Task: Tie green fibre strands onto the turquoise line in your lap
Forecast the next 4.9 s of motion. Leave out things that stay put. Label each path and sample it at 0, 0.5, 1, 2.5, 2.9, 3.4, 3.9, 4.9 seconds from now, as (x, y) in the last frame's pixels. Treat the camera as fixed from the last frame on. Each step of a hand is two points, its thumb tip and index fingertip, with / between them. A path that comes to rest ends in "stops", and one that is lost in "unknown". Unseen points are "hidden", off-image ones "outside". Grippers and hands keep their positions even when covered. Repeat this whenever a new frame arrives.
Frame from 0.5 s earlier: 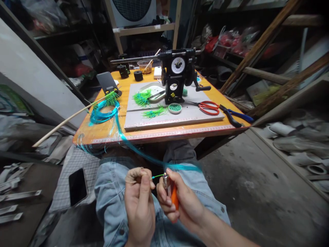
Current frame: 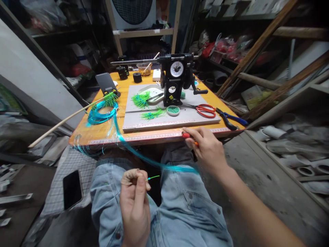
red-orange lighter: (188, 137) (191, 129) stops
orange-handled needle tool: (196, 144) (188, 188) (194, 178) (174, 197) (174, 197) (174, 198) (177, 192) (183, 189)
thin green fibre strand: (153, 178) (158, 178) (181, 174) (178, 172) (178, 172) (181, 173) (178, 167) (183, 175)
left hand: (144, 175)/(141, 176) (151, 177)/(150, 176) (143, 178)/(144, 179) (161, 183)/(157, 189) (161, 183)/(157, 189) (159, 183)/(157, 190) (160, 186)/(160, 181) (155, 187)/(158, 189)
right hand: (187, 139)/(181, 131) (173, 174)/(162, 169) (173, 165)/(173, 167) (162, 178)/(164, 178) (162, 178)/(164, 179) (161, 178)/(164, 179) (162, 178)/(164, 182) (162, 180)/(162, 184)

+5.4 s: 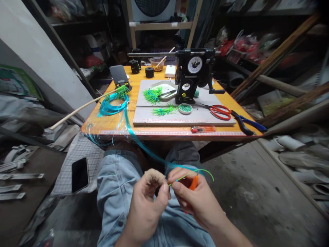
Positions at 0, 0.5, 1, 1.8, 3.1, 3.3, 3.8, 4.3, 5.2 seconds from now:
thin green fibre strand: (191, 173) (192, 175) (186, 163) (186, 169) (185, 172) (185, 172) (180, 173) (187, 175) (178, 170)
left hand: (168, 180)/(166, 190) (168, 181)/(168, 188) (161, 185)/(163, 186) (161, 185)/(164, 181) (161, 185)/(161, 181) (163, 186)/(161, 183) (163, 181)/(165, 190) (166, 186)/(171, 194) (163, 182)/(166, 190)
right hand: (172, 181)/(171, 184) (174, 177)/(171, 181) (175, 178)/(174, 179) (174, 177)/(172, 179) (171, 182)/(170, 181) (170, 182)/(170, 182) (182, 170)/(173, 171) (180, 174)/(173, 181) (168, 179)/(166, 178)

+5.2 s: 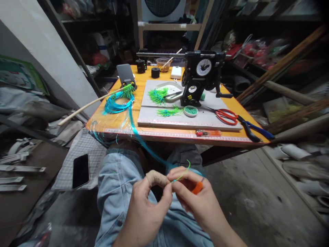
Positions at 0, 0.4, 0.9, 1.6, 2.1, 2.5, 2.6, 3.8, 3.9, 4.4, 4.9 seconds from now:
orange-handled needle tool: (196, 189) (198, 185) (184, 178) (196, 108) (213, 140) (213, 173) (213, 173) (213, 184) (214, 185) (218, 183) (214, 183)
thin green fibre strand: (183, 174) (191, 174) (177, 157) (166, 158) (168, 165) (178, 176) (178, 176) (178, 180) (178, 180) (178, 182) (185, 179)
tiny green bead: hidden hidden hidden hidden hidden (189, 172) (190, 173) (180, 178) (180, 179) (179, 182) hidden
left hand: (167, 185)/(170, 193) (166, 184)/(169, 183) (176, 163)/(178, 170) (167, 160)/(161, 163) (167, 166)/(164, 174) (176, 178)/(170, 189) (176, 178)/(170, 190) (171, 182)/(175, 195) (172, 182)/(176, 194) (176, 181)/(176, 187) (176, 181)/(180, 179)
right hand: (172, 182)/(170, 181) (172, 181)/(170, 184) (171, 177)/(172, 183) (191, 111)/(189, 114) (186, 137)/(186, 140) (187, 171)/(184, 173) (188, 172)/(184, 174) (185, 180)/(182, 180) (185, 180)/(182, 181) (184, 183)/(182, 170) (192, 174)/(192, 179)

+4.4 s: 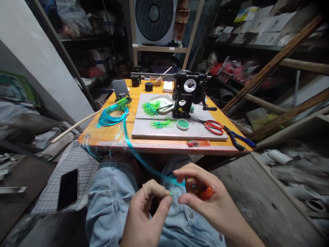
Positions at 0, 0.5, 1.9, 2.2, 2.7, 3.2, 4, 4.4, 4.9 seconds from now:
orange-handled needle tool: (206, 193) (202, 194) (193, 203) (192, 200) (194, 202) (193, 201) (193, 196) (194, 196) (193, 200)
thin green fibre strand: (170, 196) (177, 192) (156, 188) (159, 189) (159, 190) (160, 190) (159, 187) (159, 187) (160, 182)
left hand: (169, 194)/(168, 201) (169, 194)/(172, 192) (161, 190)/(154, 171) (164, 189)/(155, 169) (157, 185)/(147, 166) (160, 188)/(149, 166) (161, 186)/(146, 165) (161, 186)/(147, 165) (157, 186)/(144, 165)
right hand: (176, 196)/(174, 183) (183, 186)/(183, 191) (167, 199)/(175, 189) (168, 193)/(177, 187) (168, 200)/(177, 190) (168, 202)/(177, 191) (168, 185)/(177, 185) (167, 186)/(172, 185) (176, 185)/(169, 188)

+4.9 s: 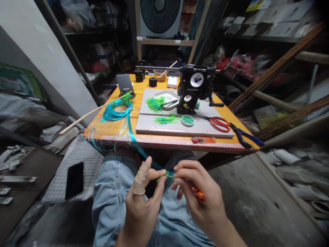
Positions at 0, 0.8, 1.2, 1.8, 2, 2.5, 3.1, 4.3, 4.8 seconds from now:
orange-handled needle tool: (199, 194) (213, 200) (214, 201) (202, 192) (198, 192) (196, 190) (194, 192) (184, 207) (184, 208)
thin green fibre strand: (166, 176) (172, 177) (174, 182) (172, 171) (171, 173) (171, 177) (167, 185) (159, 176) (158, 175)
left hand: (162, 180)/(150, 158) (176, 221)/(161, 159) (167, 180)/(169, 185) (166, 180)/(168, 182) (169, 183)/(174, 182) (167, 183)/(171, 184) (163, 182)/(161, 187) (155, 174)/(153, 182) (154, 174)/(152, 181)
right hand: (181, 179)/(174, 182) (192, 180)/(179, 176) (194, 184)/(181, 181) (184, 178)/(179, 179) (177, 181)/(172, 186) (173, 181)/(175, 189) (171, 185)/(171, 192) (159, 212)/(158, 220) (160, 214)/(159, 223)

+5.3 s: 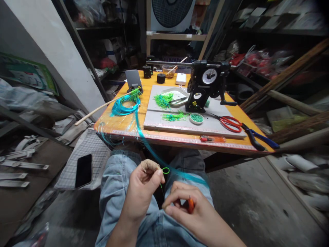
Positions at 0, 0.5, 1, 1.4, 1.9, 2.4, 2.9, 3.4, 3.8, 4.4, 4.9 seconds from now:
orange-handled needle tool: (191, 204) (188, 187) (177, 181) (179, 176) (181, 185) (185, 189) (184, 186) (178, 167) (181, 184) (178, 183) (183, 183)
thin green fibre strand: (165, 171) (167, 170) (172, 175) (172, 175) (171, 183) (173, 184) (173, 183) (172, 161) (173, 174) (172, 178) (176, 176)
left hand: (161, 168)/(159, 176) (164, 171)/(162, 172) (166, 176)/(168, 179) (168, 177)/(168, 181) (165, 180)/(168, 185) (170, 184)/(173, 190) (172, 182)/(173, 187) (167, 164)/(169, 167) (170, 173)/(168, 178) (171, 179)/(168, 183) (173, 178)/(171, 184)
right hand: (167, 204)/(165, 212) (180, 185)/(170, 174) (173, 182)/(162, 173) (176, 178)/(171, 177) (183, 187)/(170, 184) (188, 191)/(174, 188) (190, 188)/(174, 184) (181, 174)/(171, 163) (180, 179)/(176, 189) (180, 183)/(177, 190) (184, 183)/(177, 182)

